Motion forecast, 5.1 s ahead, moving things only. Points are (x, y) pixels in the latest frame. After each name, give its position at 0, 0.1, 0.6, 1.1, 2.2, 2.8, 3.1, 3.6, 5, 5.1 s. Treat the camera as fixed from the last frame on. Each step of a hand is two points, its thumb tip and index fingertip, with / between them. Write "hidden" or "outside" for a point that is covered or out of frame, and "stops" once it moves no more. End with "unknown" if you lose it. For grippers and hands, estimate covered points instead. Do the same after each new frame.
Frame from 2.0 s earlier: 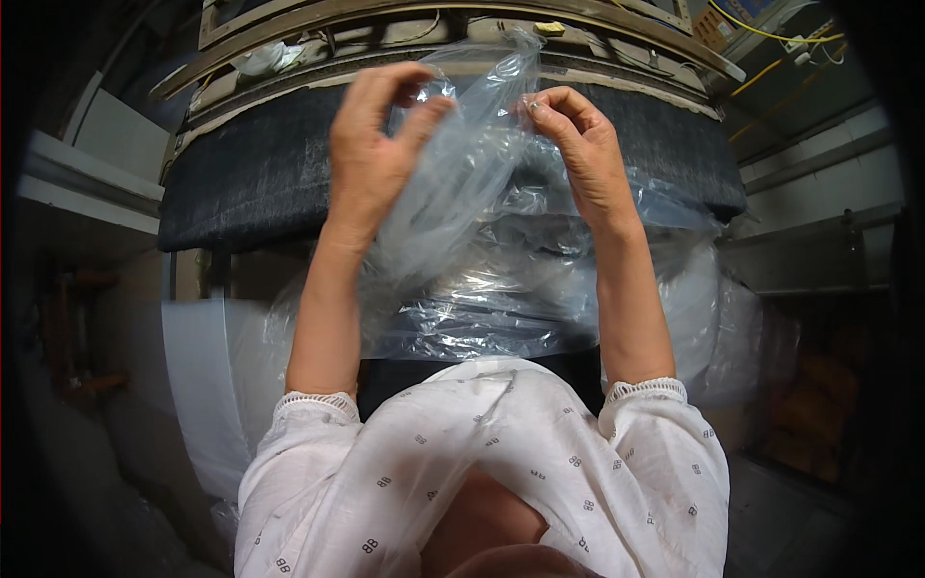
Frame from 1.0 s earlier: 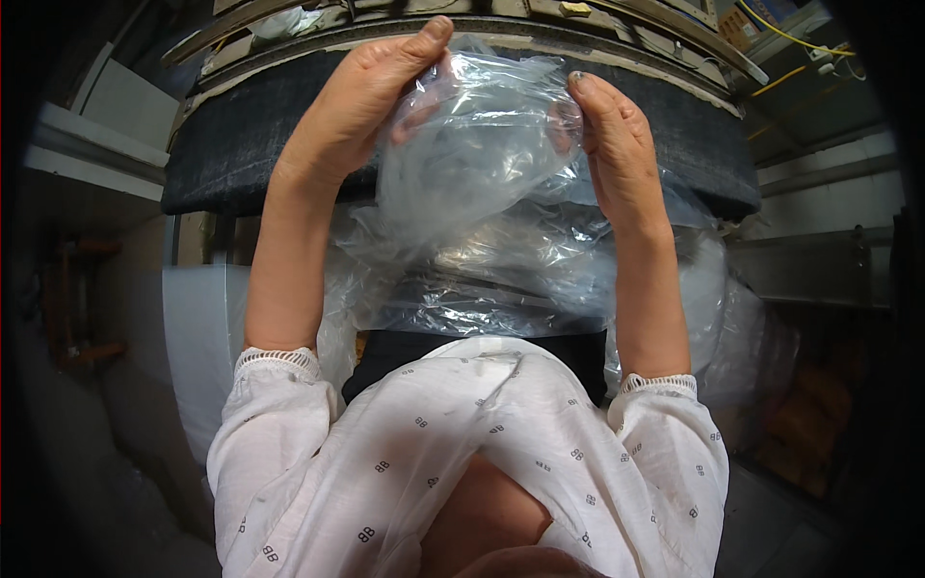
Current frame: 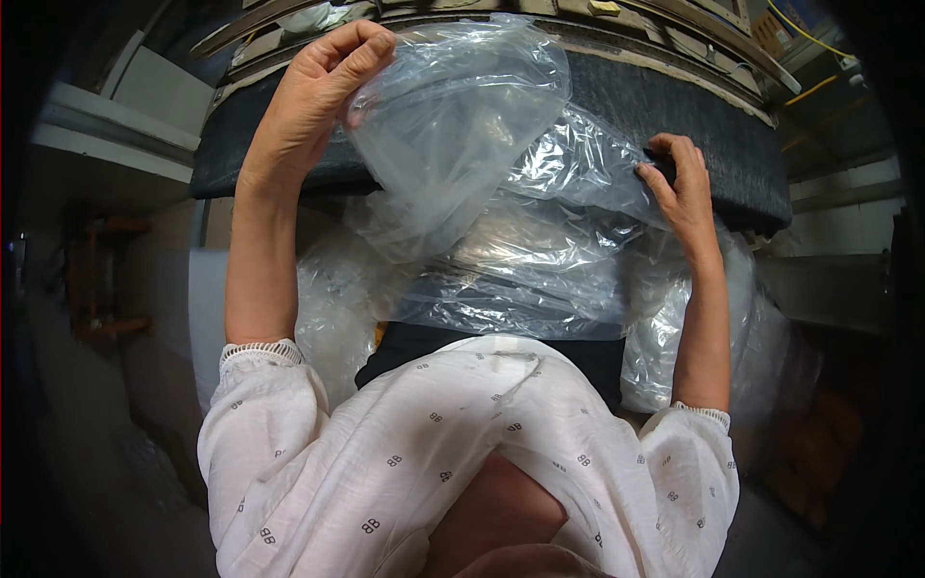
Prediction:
large clear plastic sheet: (477, 181) (474, 181) (442, 182) (564, 261) (590, 272) (583, 274) (574, 270) (611, 280) (465, 200) (463, 203)
left hand: (378, 40)/(393, 53) (367, 42)/(385, 56) (156, 93)/(160, 89) (210, 56)/(202, 35) (283, 118)/(282, 115) (246, 131)/(244, 134) (246, 194)/(245, 188) (181, 137)/(184, 129) (260, 101)/(259, 108) (275, 100)/(274, 109)
right hand: (652, 164)/(658, 158) (654, 163)/(661, 158) (650, 210)/(654, 197) (722, 257)/(718, 264) (702, 346)/(704, 345) (695, 383)/(695, 382) (702, 343)/(693, 360) (768, 318)/(766, 318) (785, 168)/(788, 160) (785, 167)/(794, 160)

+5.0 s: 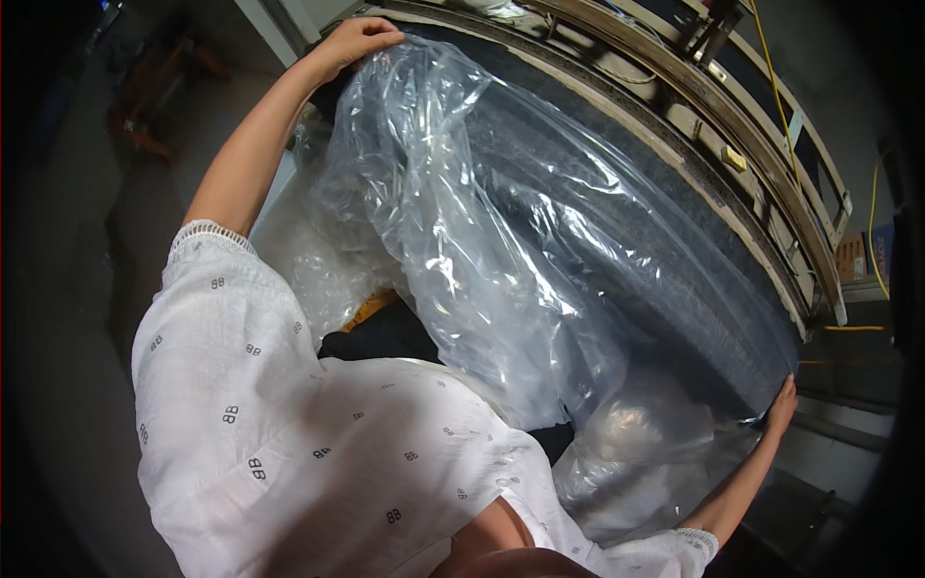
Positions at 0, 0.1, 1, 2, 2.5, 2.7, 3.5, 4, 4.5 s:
large clear plastic sheet: (520, 246) (518, 247) (588, 322) (631, 329) (585, 294) (588, 289) (574, 303) (571, 248) (546, 216)
left hand: (405, 40)/(399, 45) (418, 48)/(411, 55) (412, 5)/(411, 5) (379, 14)/(377, 13) (341, 30)/(340, 30) (335, 33)/(335, 31) (244, 64)/(250, 63) outside (412, 1)/(412, 2)
right hand: (792, 376)/(799, 370) (794, 375)/(804, 373) (694, 535)/(721, 501) (738, 467)/(769, 446) (771, 352)/(793, 356) (793, 347)/(786, 340) (767, 311)/(770, 314) (835, 311)/(836, 307) (800, 307)/(799, 308)

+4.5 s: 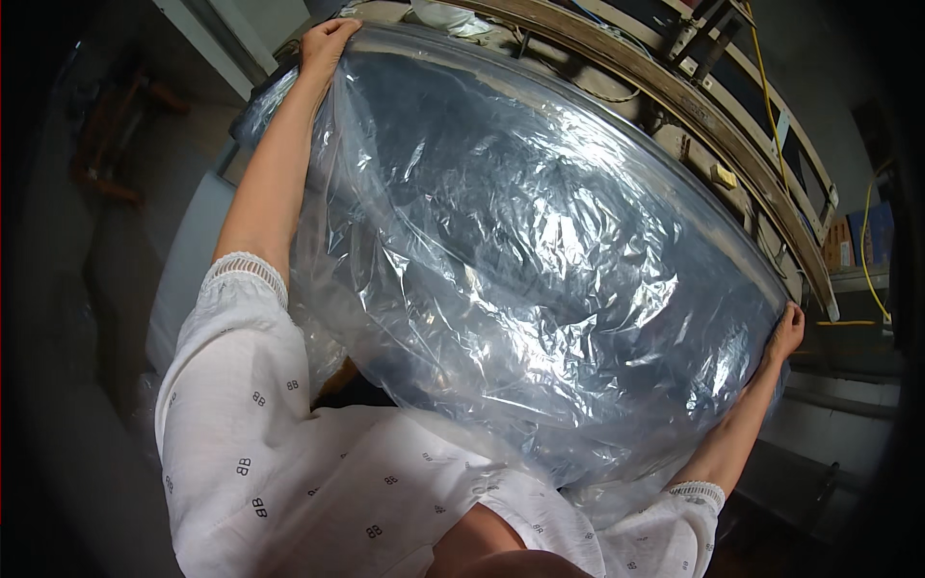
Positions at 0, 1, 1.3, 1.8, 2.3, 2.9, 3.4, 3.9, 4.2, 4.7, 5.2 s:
large clear plastic sheet: (528, 253) (504, 245) (459, 236) (467, 257) (530, 311) (541, 294) (595, 378) (618, 401) (613, 408) (549, 382) (591, 361)
left hand: (358, 23)/(358, 23) (346, 28)/(346, 26) (266, 39)/(271, 35) (257, 59)/(263, 54) (338, 37)/(341, 18) (741, 342)/(739, 330) (739, 338)/(734, 330) (741, 334)/(740, 327) (692, 336)/(691, 323) (273, 81)/(270, 76) (259, 86)/(261, 87)
right hand: (791, 303)/(790, 303) (791, 308)/(789, 319) (787, 333)/(783, 340) (776, 338)/(773, 340) (743, 334)/(737, 336) (751, 366)/(748, 368) (758, 370)/(749, 377) (753, 381)/(748, 387) (767, 390)/(764, 392) (654, 515)/(658, 512) (793, 386)/(808, 371)

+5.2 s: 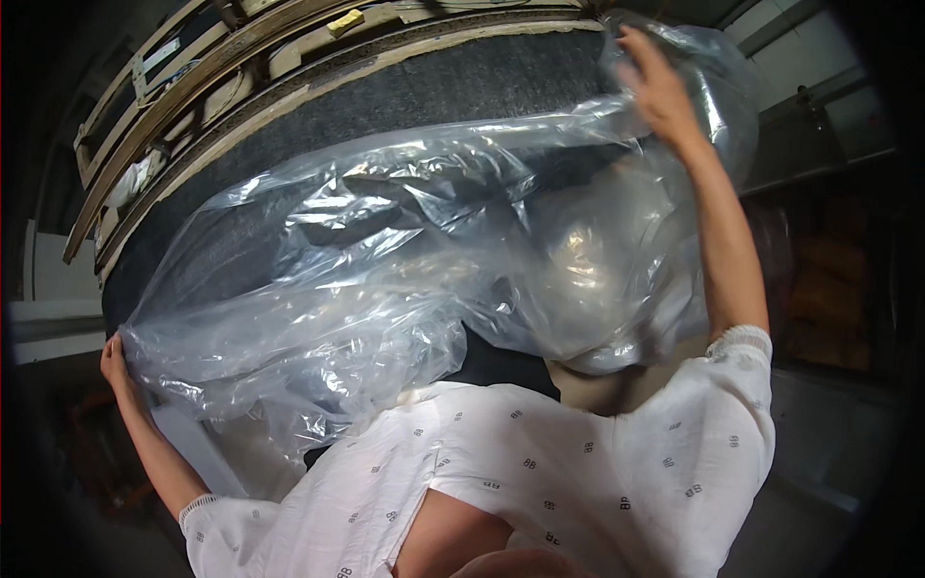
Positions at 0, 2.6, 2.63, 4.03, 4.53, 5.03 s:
large clear plastic sheet: (419, 253) (312, 300) (312, 303) (430, 233) (402, 241) (385, 238)
left hand: (114, 338)/(116, 337) (109, 266)/(108, 268) (110, 263)/(109, 264) (105, 297)/(104, 297) (108, 327)/(105, 330) (107, 341)/(104, 342)
right hand: (640, 59)/(642, 33) (378, 333)/(365, 297) (377, 333)/(361, 297) (737, 151)/(730, 151) (630, 259)/(629, 248) (633, 50)/(631, 28)

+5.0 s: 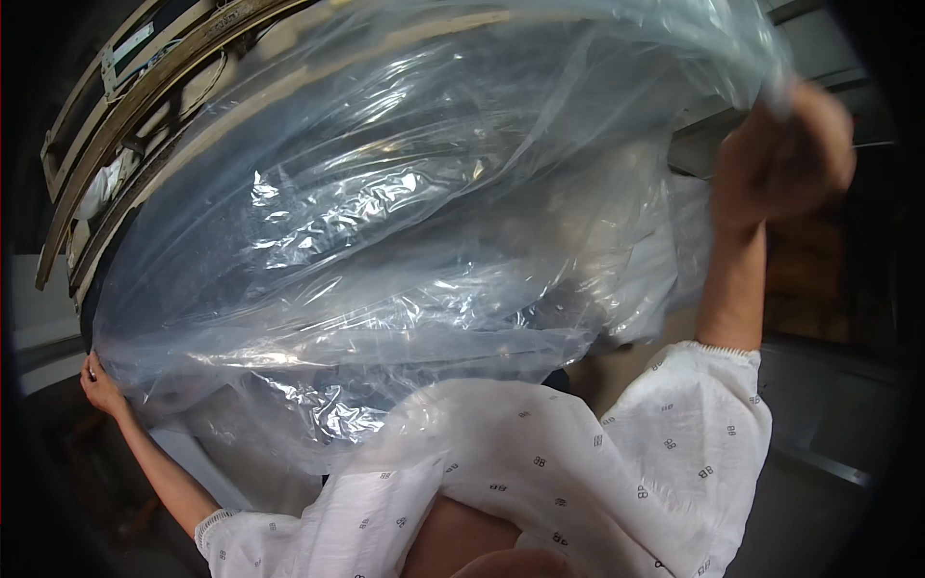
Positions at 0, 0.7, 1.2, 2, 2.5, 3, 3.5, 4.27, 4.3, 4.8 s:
large clear plastic sheet: (405, 231) (416, 233) (420, 229) (379, 273) (340, 273) (319, 247) (297, 239) (262, 274) (256, 281) (336, 256)
left hand: (90, 352)/(86, 354) (89, 346)/(86, 346) (77, 417)/(77, 415) (86, 451)/(84, 445) (98, 466)/(95, 459) (85, 257)/(86, 257) (87, 241)/(85, 252) (59, 299)/(64, 294) (57, 309)/(60, 303) (84, 355)/(73, 345)
right hand: (683, 65)/(685, 44) (619, 29)/(625, 39) (600, 54)/(606, 56) (460, 150)/(446, 108) (443, 31)/(438, 23) (561, 3)/(564, 3) outside (572, 1)/(583, 1) (571, 7)/(582, 5) (576, 63)/(581, 42)

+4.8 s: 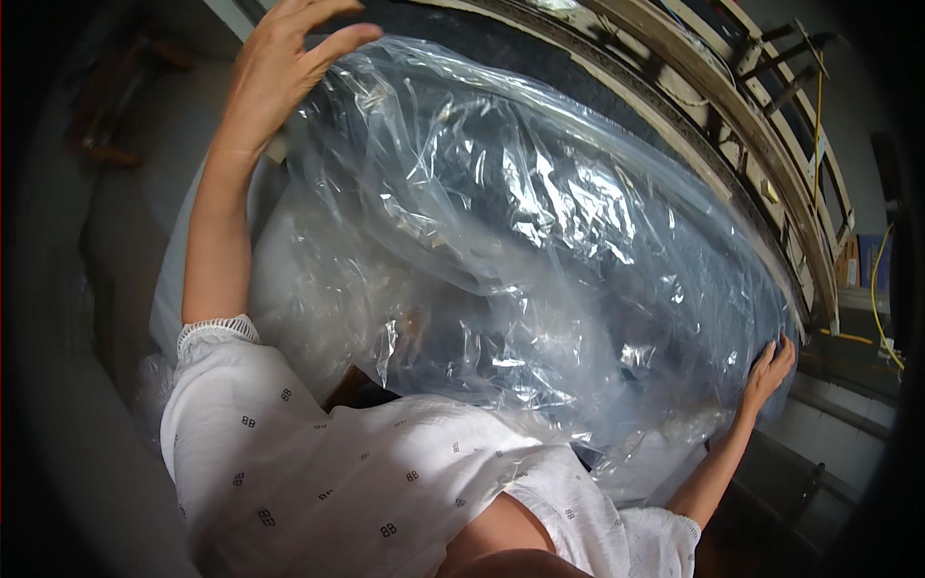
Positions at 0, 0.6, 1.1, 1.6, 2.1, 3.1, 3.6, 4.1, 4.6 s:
large clear plastic sheet: (535, 253) (547, 266) (562, 278) (520, 321) (543, 305) (538, 315) (558, 272) (659, 327) (669, 336)
left hand: (371, 36)/(367, 10) (495, 72)/(479, 71) (472, 127)/(448, 138) (456, 95)/(444, 140) (439, 107)/(439, 124) (454, 121)/(441, 128) (268, 1)/(268, 4) (607, 146)/(603, 126) (600, 145)/(595, 138)
right hand: (774, 345)/(785, 336) (764, 314)/(759, 298) (441, 191)/(424, 168) (518, 290)/(513, 292) (500, 350)/(503, 352) (496, 363)/(498, 362) (736, 372)/(746, 362) (776, 326)/(782, 329) (788, 341)/(784, 334)

